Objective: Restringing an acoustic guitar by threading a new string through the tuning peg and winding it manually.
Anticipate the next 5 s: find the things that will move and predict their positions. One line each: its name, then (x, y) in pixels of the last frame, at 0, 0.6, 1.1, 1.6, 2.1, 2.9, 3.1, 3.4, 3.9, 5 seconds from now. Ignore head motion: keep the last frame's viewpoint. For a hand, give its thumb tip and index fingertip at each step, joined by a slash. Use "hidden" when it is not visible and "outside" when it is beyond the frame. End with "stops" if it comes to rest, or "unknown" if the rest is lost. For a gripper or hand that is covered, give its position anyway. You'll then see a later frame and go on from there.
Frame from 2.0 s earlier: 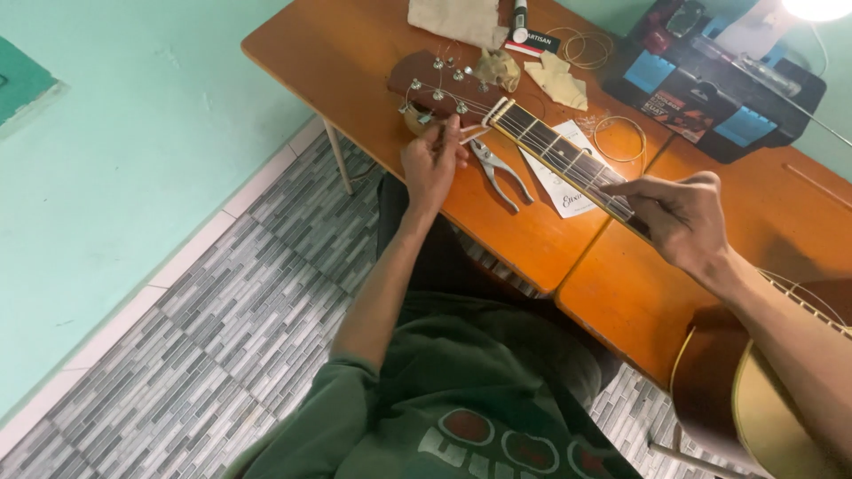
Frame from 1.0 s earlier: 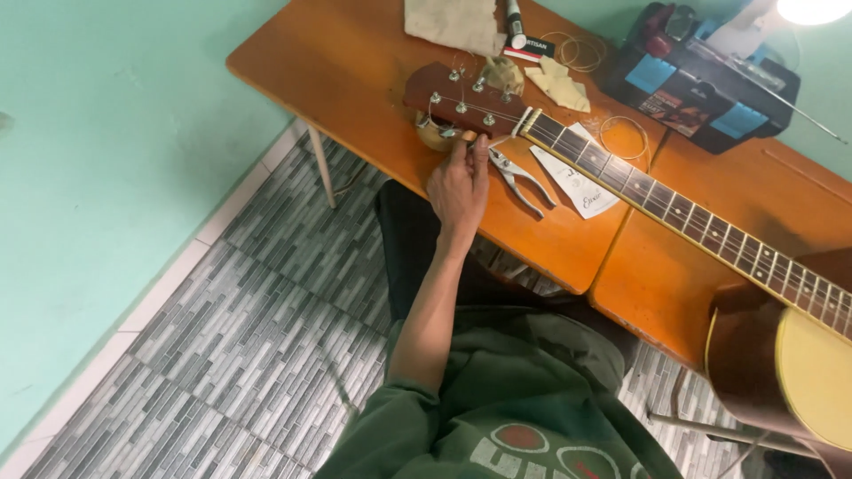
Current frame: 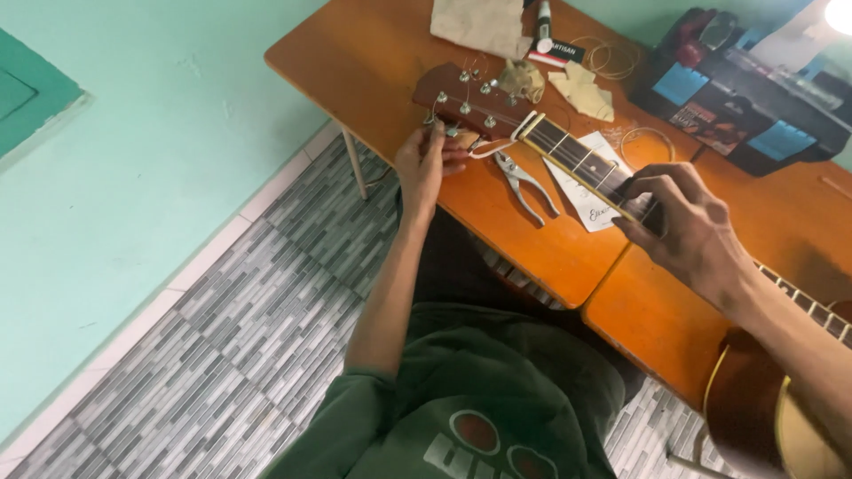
silver tuning peg: (451, 130) (436, 149) (437, 144) (435, 137) (321, 152) (439, 142) (438, 141) (436, 143) (438, 143) (434, 135)
new guitar string: (592, 169) (573, 183) (570, 179) (583, 184) stops
left hand: (441, 128)/(450, 131) (427, 142)/(448, 148) (439, 137)/(452, 152) (436, 133)/(443, 155) (322, 150)/(335, 165) (439, 138)/(449, 157) (437, 138)/(446, 157) (437, 138)/(446, 158) (440, 139)/(451, 158) (432, 132)/(451, 152)
right hand: (621, 223)/(634, 189) (605, 240)/(616, 205) (610, 232)/(615, 218) (723, 293)/(738, 281) (736, 326)/(772, 296) outside (742, 416)/(820, 392) (675, 335)/(735, 316) (614, 295)/(658, 293) (650, 310)/(685, 255)

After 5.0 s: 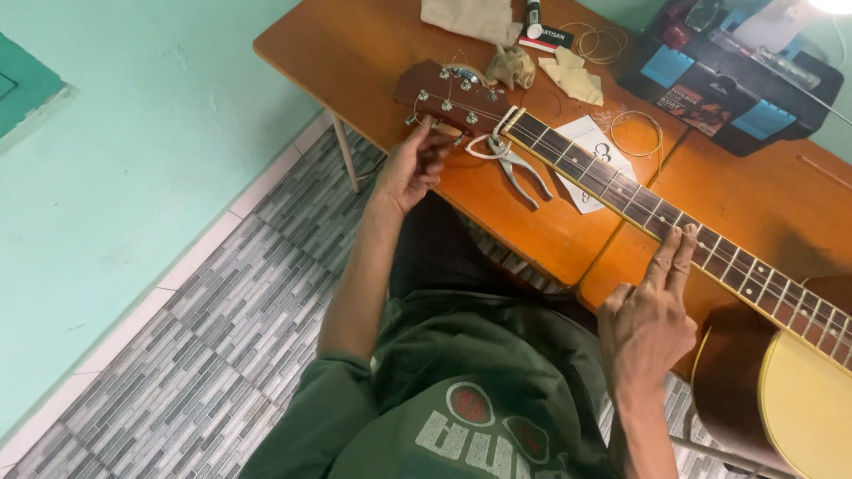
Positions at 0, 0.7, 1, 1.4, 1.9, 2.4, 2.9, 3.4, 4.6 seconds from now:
new guitar string: (579, 162) (578, 164) (580, 162) (580, 161) (576, 162) (578, 158) (593, 173) (600, 176) (592, 162)
left hand: (429, 119)/(448, 140) (423, 125)/(438, 146) (436, 129)/(442, 133) (436, 130)/(446, 140) (440, 137)/(438, 138) (442, 131)/(443, 143) (419, 127)/(449, 149) (444, 126)/(445, 141) (432, 135)/(432, 124)
right hand: (646, 286)/(679, 232) (663, 284)/(694, 233) (662, 281)/(696, 232) (628, 291)/(712, 222) (618, 303)/(700, 218) (622, 302)/(700, 215) (626, 294)/(710, 213) (628, 305)/(715, 223) (636, 303)/(710, 211)

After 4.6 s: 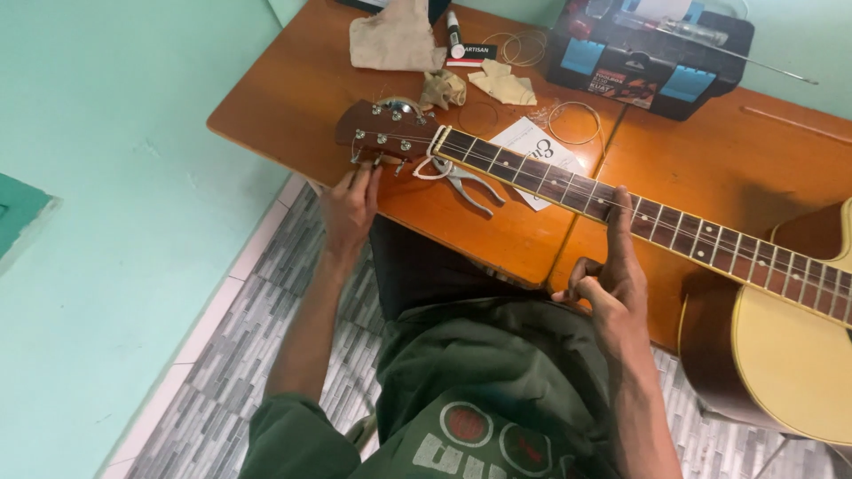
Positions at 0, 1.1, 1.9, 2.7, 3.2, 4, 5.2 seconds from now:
left hand: (375, 171)/(374, 161) (379, 154)/(389, 173) (372, 160)/(384, 181) (374, 154)/(388, 169) (379, 158)/(389, 167) (382, 165)/(381, 165) (386, 162)/(390, 176)

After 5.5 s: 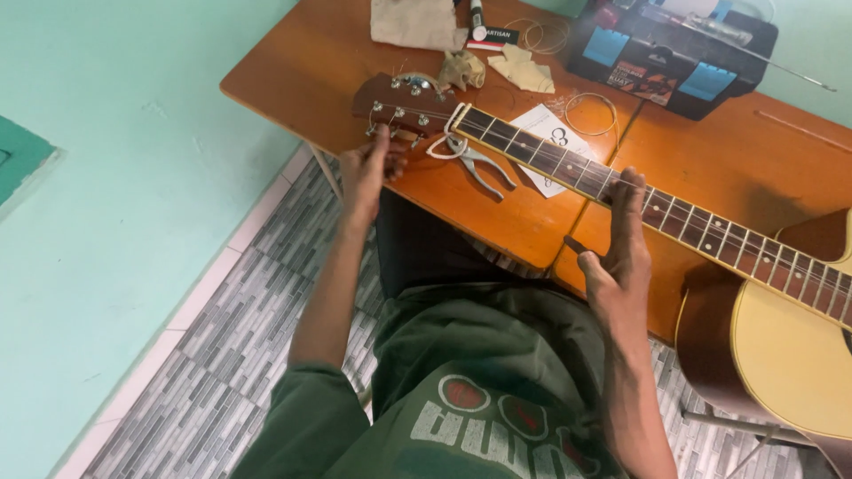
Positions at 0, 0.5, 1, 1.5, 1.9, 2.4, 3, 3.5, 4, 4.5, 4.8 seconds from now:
new guitar string: (528, 146) (528, 146) (527, 149) (522, 146) (521, 146) (485, 132) (467, 116) (475, 117) (476, 117) (458, 115) (469, 114)
left hand: (385, 130)/(401, 150) (393, 131)/(401, 158) (396, 144)/(388, 136) (397, 141)/(394, 151) (388, 133)/(402, 153) (385, 128)/(405, 150) (388, 127)/(406, 149) (387, 130)/(401, 140) stops
right hand: (590, 264)/(642, 176) (586, 265)/(640, 176) (588, 263)/(638, 179) (584, 265)/(635, 175) (590, 197)/(623, 173) (546, 166)/(522, 138) (459, 136)/(467, 121) (490, 124)/(490, 120) (485, 129)/(506, 118) (462, 125)/(475, 121) (466, 133)/(480, 130)

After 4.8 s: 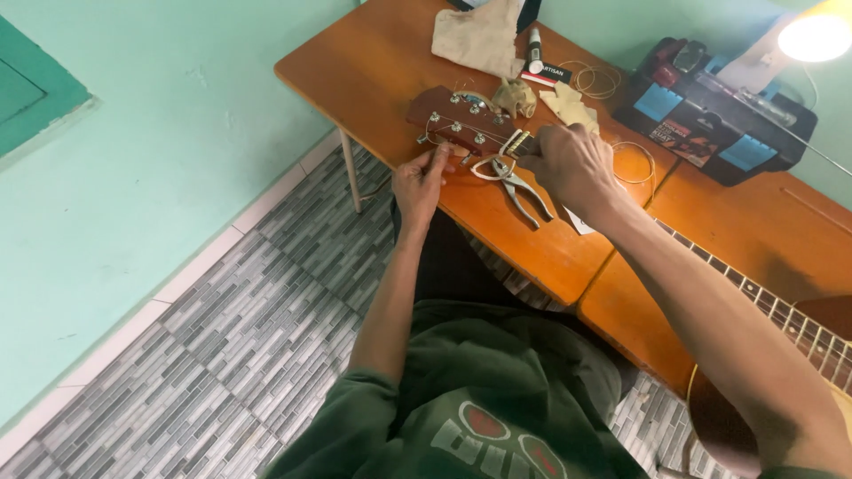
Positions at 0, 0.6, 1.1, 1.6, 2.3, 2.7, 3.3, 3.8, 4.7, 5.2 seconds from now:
new guitar string: (526, 145) (526, 148) (538, 151) stops
right hand: (521, 163)/(533, 163) (527, 165)/(532, 154) (532, 176)/(552, 165) stops

